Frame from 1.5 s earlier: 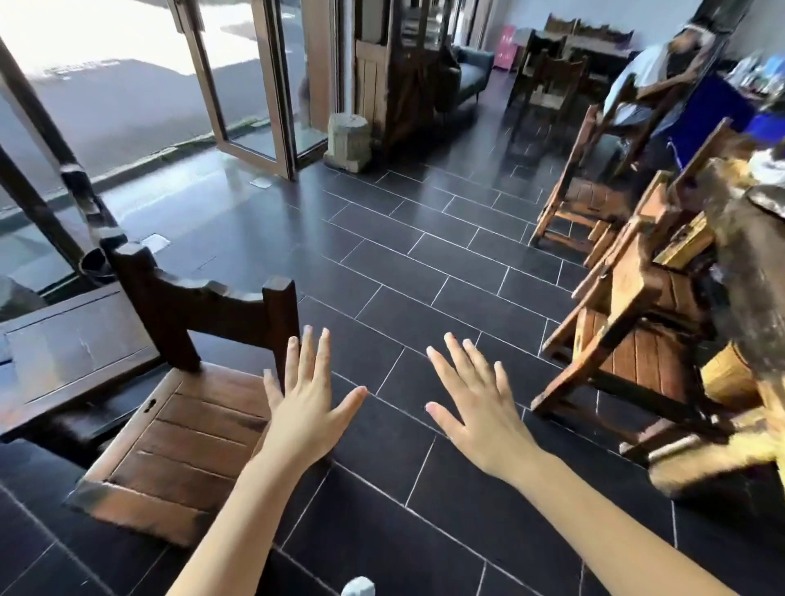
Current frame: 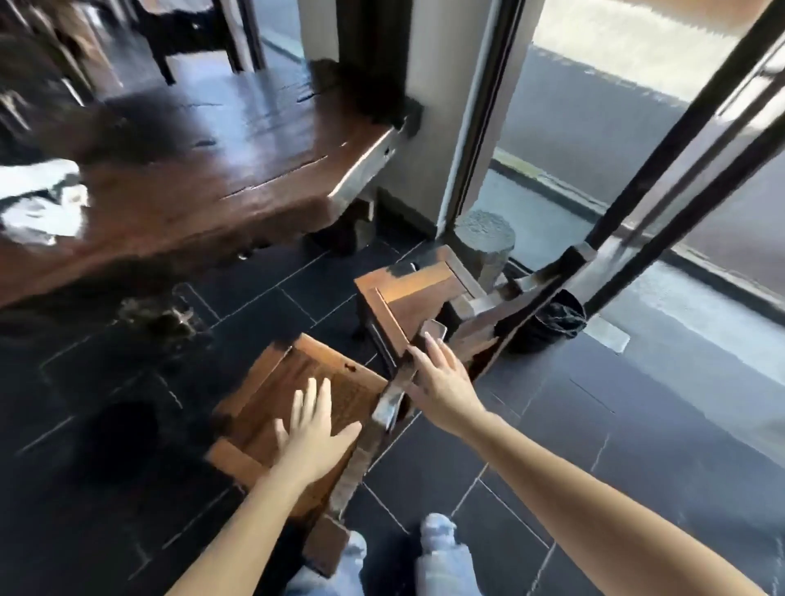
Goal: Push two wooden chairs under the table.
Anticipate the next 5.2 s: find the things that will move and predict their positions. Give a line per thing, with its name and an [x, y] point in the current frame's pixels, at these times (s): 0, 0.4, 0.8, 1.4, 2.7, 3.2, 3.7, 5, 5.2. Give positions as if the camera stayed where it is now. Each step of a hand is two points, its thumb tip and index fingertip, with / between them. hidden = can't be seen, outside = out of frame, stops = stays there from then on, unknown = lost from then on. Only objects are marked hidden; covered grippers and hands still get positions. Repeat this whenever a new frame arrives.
wooden chair with orange slatted seat: [321, 424] [323, 431] [318, 435] [281, 394] [281, 380] [269, 346] [267, 336] [276, 306] [279, 305]
left hand: [355, 419]/[324, 376] [336, 510]/[327, 525] [317, 510]/[323, 517] [221, 441]/[224, 449] [174, 412]/[177, 414] [157, 364]/[161, 364] [177, 336]/[180, 342] [244, 294]/[234, 300] [259, 311]/[248, 290]
right hand: [407, 382]/[410, 344] [413, 386]/[400, 364] [424, 370]/[404, 349] [367, 332]/[348, 320] [358, 355]/[336, 334] [336, 320]/[317, 306] [341, 291]/[316, 279] [342, 224]/[326, 222] [339, 228]/[327, 222]

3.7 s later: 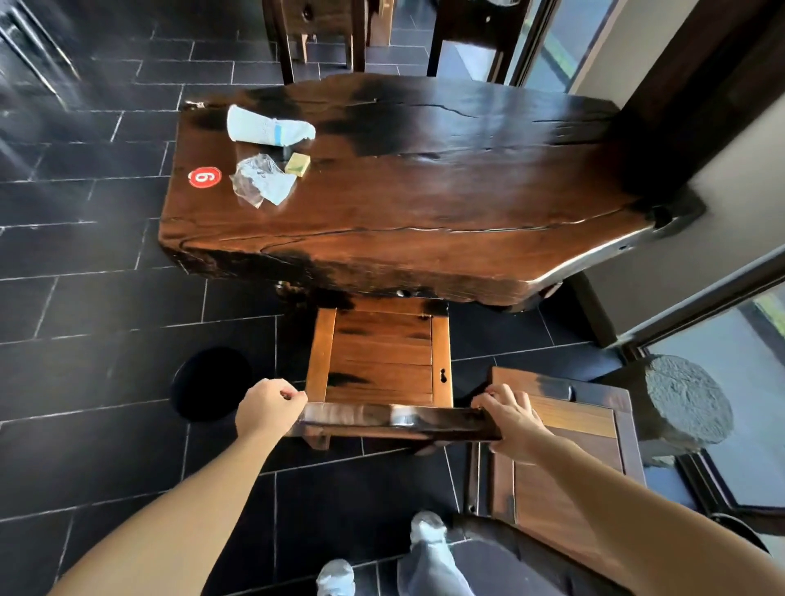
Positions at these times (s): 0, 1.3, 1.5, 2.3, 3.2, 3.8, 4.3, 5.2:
wooden chair with orange slatted seat: [380, 381] [410, 352] [412, 355] [412, 354] [404, 368] stops
wooden chair with one yellow seat slat: [564, 473] [564, 473] [564, 473] [564, 473] [564, 473] [564, 473] [588, 487] [567, 410]
left hand: [301, 391]/[300, 398] [386, 375]/[373, 373] [391, 405]/[393, 372] [383, 424]/[387, 372] [486, 412]/[481, 356] [662, 531]/[630, 503] outside [644, 463]/[662, 462]
right hand: [492, 441]/[471, 403] [537, 343]/[518, 327] [531, 348]/[519, 329] [542, 373]/[537, 357] [581, 437]/[581, 391] [773, 553]/[758, 504] outside outside

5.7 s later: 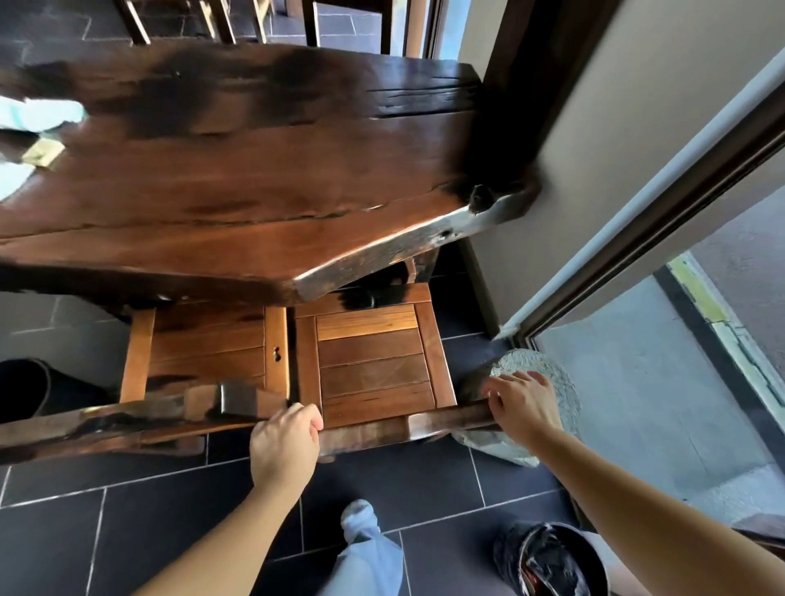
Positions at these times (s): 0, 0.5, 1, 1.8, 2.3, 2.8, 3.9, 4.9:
wooden chair with one yellow seat slat: [374, 379] [377, 379] [375, 382] [373, 368] [368, 366] [364, 366] [355, 364] [355, 364]
left hand: [304, 445]/[317, 443] [311, 424]/[309, 427] [313, 433]/[313, 442] [301, 382]/[303, 386] [319, 408]/[322, 399] [276, 450]/[293, 406] [182, 418]/[187, 363] outside
right hand: [493, 392]/[486, 396] [492, 379]/[486, 386] [490, 380]/[484, 384] [477, 354]/[469, 358] [399, 418]/[398, 394] [371, 426]/[360, 394] [345, 377]/[349, 371] [208, 420]/[213, 398]

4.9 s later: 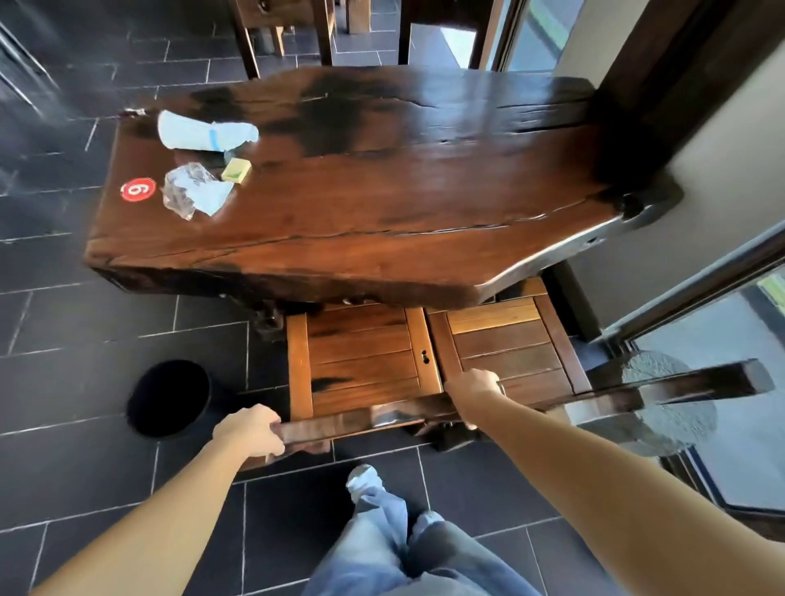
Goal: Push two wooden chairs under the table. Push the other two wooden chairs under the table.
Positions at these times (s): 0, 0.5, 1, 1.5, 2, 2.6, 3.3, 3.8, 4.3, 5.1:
wooden chair with orange slatted seat: [362, 381] [366, 395] [369, 404] [372, 403] [368, 406] [373, 403] [375, 404] [375, 408] [338, 388] [338, 388]
left hand: [281, 449]/[281, 417] [280, 487]/[282, 449] [301, 494]/[289, 462] [293, 493]/[273, 475] [292, 499]/[279, 485] [285, 490]/[259, 464] [280, 489]/[257, 473] [283, 496]/[263, 473] [114, 486]/[114, 447] outside
right hand: [479, 411]/[464, 393] [484, 443]/[469, 408] [484, 464]/[473, 428] [490, 454]/[491, 416] [482, 453]/[520, 402] [482, 445]/[517, 401] [500, 482]/[494, 413] [485, 488]/[494, 423] [213, 485]/[224, 442] outside

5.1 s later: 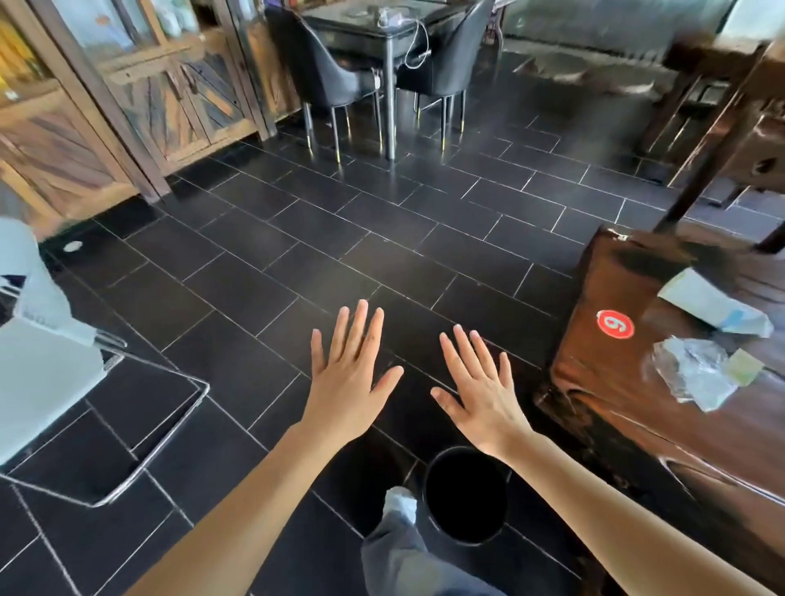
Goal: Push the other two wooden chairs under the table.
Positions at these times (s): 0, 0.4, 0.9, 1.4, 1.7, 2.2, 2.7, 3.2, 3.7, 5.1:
wooden chair with dark-framed reddish seat: [742, 184] [742, 184] [742, 184] [742, 184] [742, 184] [742, 184] [742, 184] [742, 184] [742, 184] [781, 211]
left hand: [398, 363]/[374, 305] [405, 202]/[390, 171] [464, 107]/[467, 80] [563, 88]/[574, 70] [619, 65]/[630, 49] [675, 54]/[688, 42] [757, 56]/[781, 46] outside outside outside
right hand: [433, 385]/[447, 332] [421, 232]/[436, 199] [476, 130]/[494, 109] [571, 110]/[594, 100] [621, 78]/[641, 71] [689, 59]/[710, 55] [770, 63]/outside outside outside [765, 142]/[763, 144]

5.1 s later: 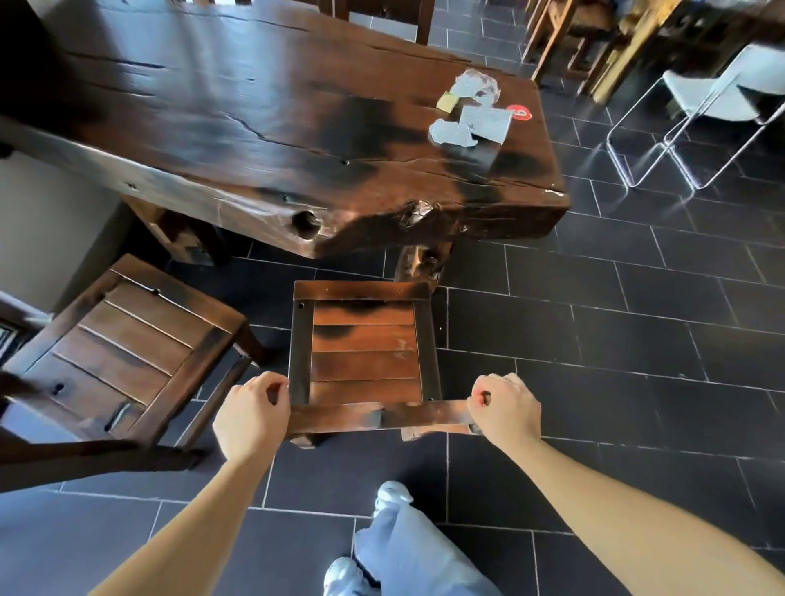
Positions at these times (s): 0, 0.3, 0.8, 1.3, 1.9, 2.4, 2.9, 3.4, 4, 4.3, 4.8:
wooden chair with dark-framed reddish seat: [364, 369] [362, 341] [358, 319] [348, 315] [338, 312] [335, 317] [332, 322] [335, 326] [331, 330] [332, 329] [332, 337]
left hand: [281, 383]/[287, 380] [282, 337]/[288, 333] [275, 296]/[278, 294] [258, 279]/[262, 278] [236, 273]/[237, 276] [230, 296]/[234, 298] [213, 334]/[219, 297] [191, 331]/[217, 305] [192, 354]/[212, 320] [195, 358]/[215, 318] [196, 365]/[212, 321]
right hand: [473, 391]/[472, 396] [463, 344]/[463, 348] [450, 306]/[448, 313] [432, 302]/[429, 305] [408, 306]/[402, 314] [402, 321]/[396, 333] [393, 349]/[392, 338] [392, 365]/[393, 350] [397, 375]/[394, 363] [397, 373]/[396, 356] [404, 382]/[402, 340]

